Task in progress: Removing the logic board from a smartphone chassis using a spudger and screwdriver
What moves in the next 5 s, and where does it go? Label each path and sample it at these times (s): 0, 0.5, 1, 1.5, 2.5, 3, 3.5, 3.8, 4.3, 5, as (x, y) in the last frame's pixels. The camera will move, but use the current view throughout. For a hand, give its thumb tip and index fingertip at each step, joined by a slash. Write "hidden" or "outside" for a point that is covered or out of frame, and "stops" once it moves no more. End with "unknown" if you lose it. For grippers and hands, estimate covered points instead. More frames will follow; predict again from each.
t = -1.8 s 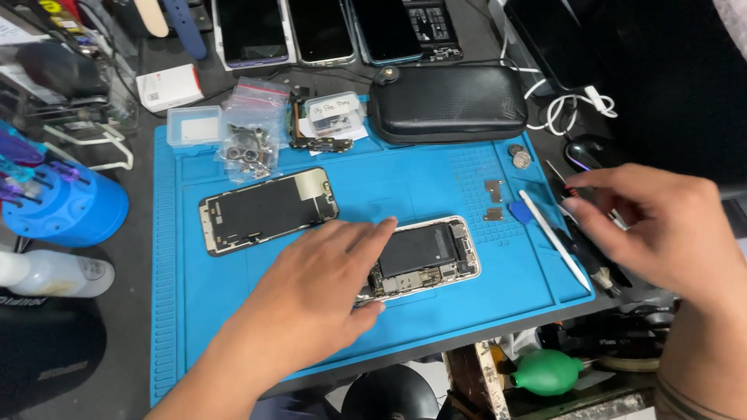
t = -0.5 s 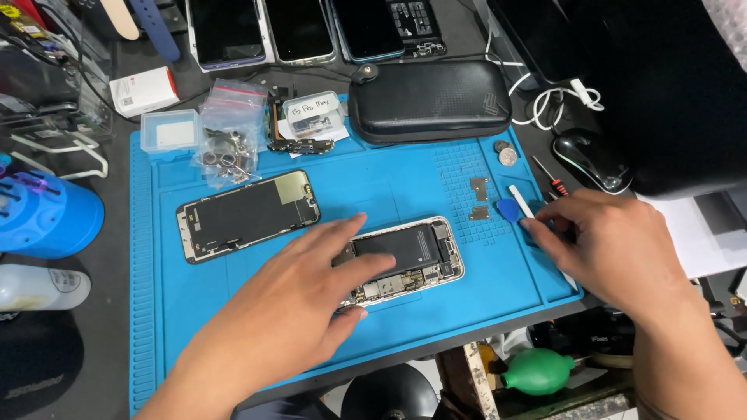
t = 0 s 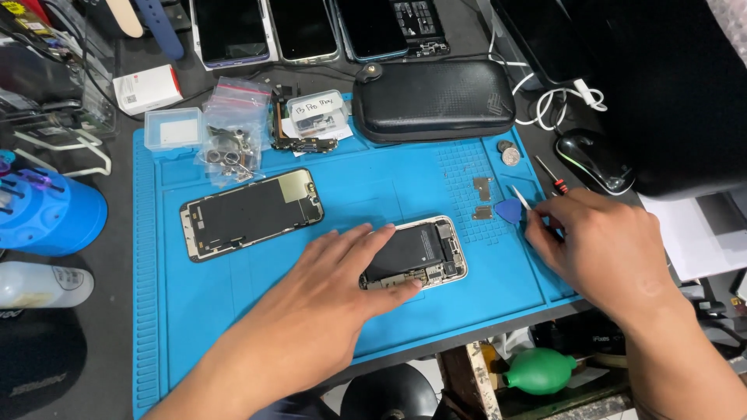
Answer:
white plastic spudger: (525, 204) (521, 198) (511, 215) (546, 270) (479, 310) (499, 267) (507, 267) (506, 279) (491, 288) (501, 271)
left hand: (345, 305)/(418, 289) (340, 304)/(418, 290) (365, 310)/(396, 247) (361, 310)/(396, 251) (366, 313)/(393, 255) (365, 312)/(389, 256) (389, 309)/(387, 272) (394, 296)/(386, 278) (414, 275)/(396, 258) (411, 272)/(390, 263)
right hand: (534, 214)/(544, 219) (534, 207)/(543, 214) (535, 242)/(516, 247) (499, 283)/(481, 272) (452, 305)/(433, 292) (470, 277)/(445, 274) (472, 280)/(443, 276) (470, 289)/(444, 283) (460, 297)/(435, 288) (471, 284)/(444, 279)

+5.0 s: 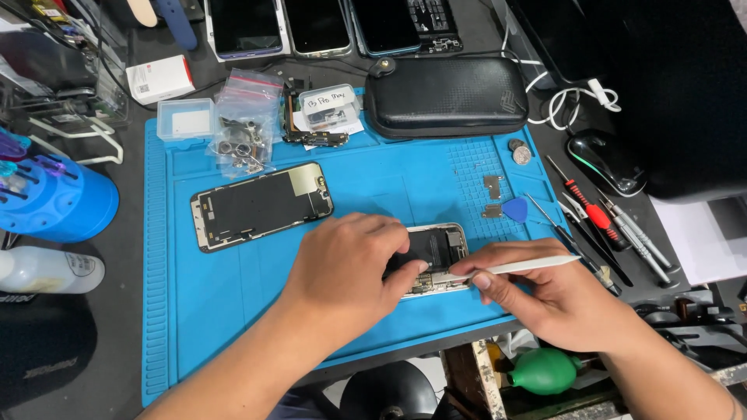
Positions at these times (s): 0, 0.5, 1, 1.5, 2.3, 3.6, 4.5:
white plastic spudger: (511, 267) (510, 284) (600, 229) (615, 187) (608, 237) (512, 273) (508, 248)
left hand: (418, 267)/(398, 258) (398, 309)/(404, 266) (399, 313)/(403, 241) (374, 318)/(386, 231) (349, 317)/(386, 269) (354, 315)/(369, 297) (404, 305)/(404, 273)
right hand: (480, 279)/(453, 274) (477, 292)/(448, 280) (580, 231)/(551, 226) (631, 215)/(624, 188) (577, 249)/(576, 236) (502, 284)/(489, 267) (502, 261)/(489, 249)

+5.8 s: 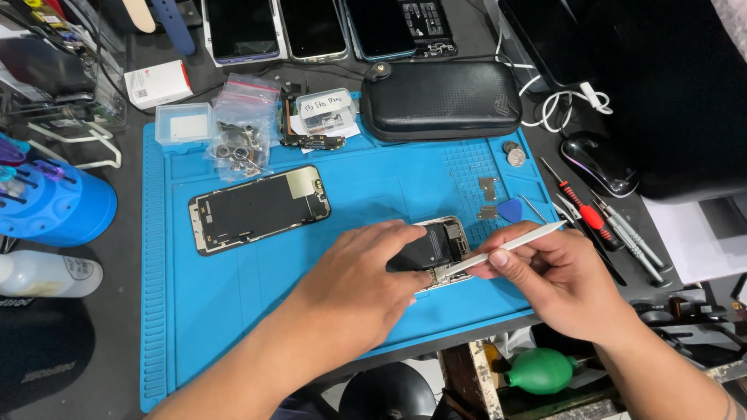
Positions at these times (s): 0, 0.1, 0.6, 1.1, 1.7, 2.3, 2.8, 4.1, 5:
white plastic spudger: (502, 250) (502, 250) (505, 249) (503, 249) (504, 265) (487, 284) (490, 293) (488, 295) (563, 226)
phone logic board: (435, 275) (435, 275) (435, 275) (435, 275) (435, 275) (435, 275) (435, 275) (418, 279) (415, 281)
left hand: (408, 292)/(429, 282) (407, 293)/(429, 281) (413, 302)/(407, 275) (412, 293)/(394, 291) (411, 290)/(388, 292) (410, 291)/(389, 291) (405, 303)/(416, 310) (401, 299)/(416, 262) (401, 288)/(415, 255)
right hand: (497, 262)/(484, 250) (497, 262)/(484, 250) (498, 261)/(485, 251) (499, 262)/(485, 250) (491, 279)/(481, 269) (497, 299)/(482, 282) (491, 307)/(476, 290) (486, 311)/(477, 294) (444, 297)/(436, 260)

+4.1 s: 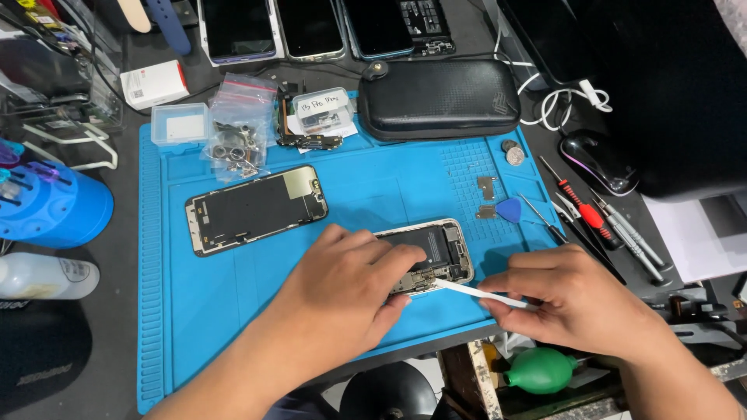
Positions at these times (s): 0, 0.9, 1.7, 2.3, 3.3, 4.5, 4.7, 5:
white plastic spudger: (488, 295) (564, 222) stops
open smartphone chassis: (423, 257) (420, 258) (395, 262) (397, 262) (396, 261) (402, 262) stops
phone logic board: (417, 280) (416, 280) (389, 285) (392, 284) (401, 282) (483, 283) stops
left hand: (400, 298)/(416, 262) (400, 287)/(415, 254) (361, 316)/(364, 276) (362, 321)/(368, 280) (355, 313)/(378, 242) (360, 284)/(372, 255) (367, 277)/(372, 241) (368, 279)/(371, 260)
right hand: (486, 310)/(477, 293) (444, 296)/(436, 259) (427, 289)/(416, 265) (424, 288)/(417, 262) (439, 288)/(428, 261) (522, 291)/(504, 266) (520, 291)/(501, 266) (515, 295)/(499, 270)

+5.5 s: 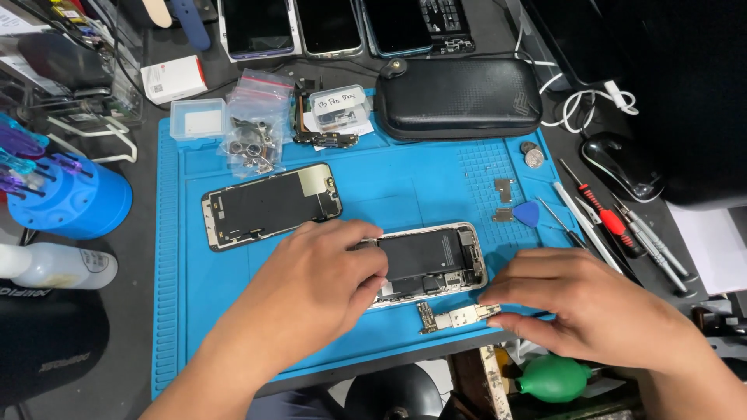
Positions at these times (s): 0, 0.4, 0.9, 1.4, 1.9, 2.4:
phone logic board: (460, 316) (437, 260) (419, 254) (419, 254) (406, 255) (500, 241)
left hand: (378, 277)/(366, 290) (361, 268)/(361, 264) (375, 314)/(392, 226) (279, 241)/(263, 166) (278, 241)/(266, 171) (288, 253)/(268, 198)
right hand: (492, 326)/(478, 309) (468, 273)/(462, 252) (457, 305)/(444, 228) (452, 302)/(435, 235) (425, 267)/(428, 256) (510, 261)/(516, 246)

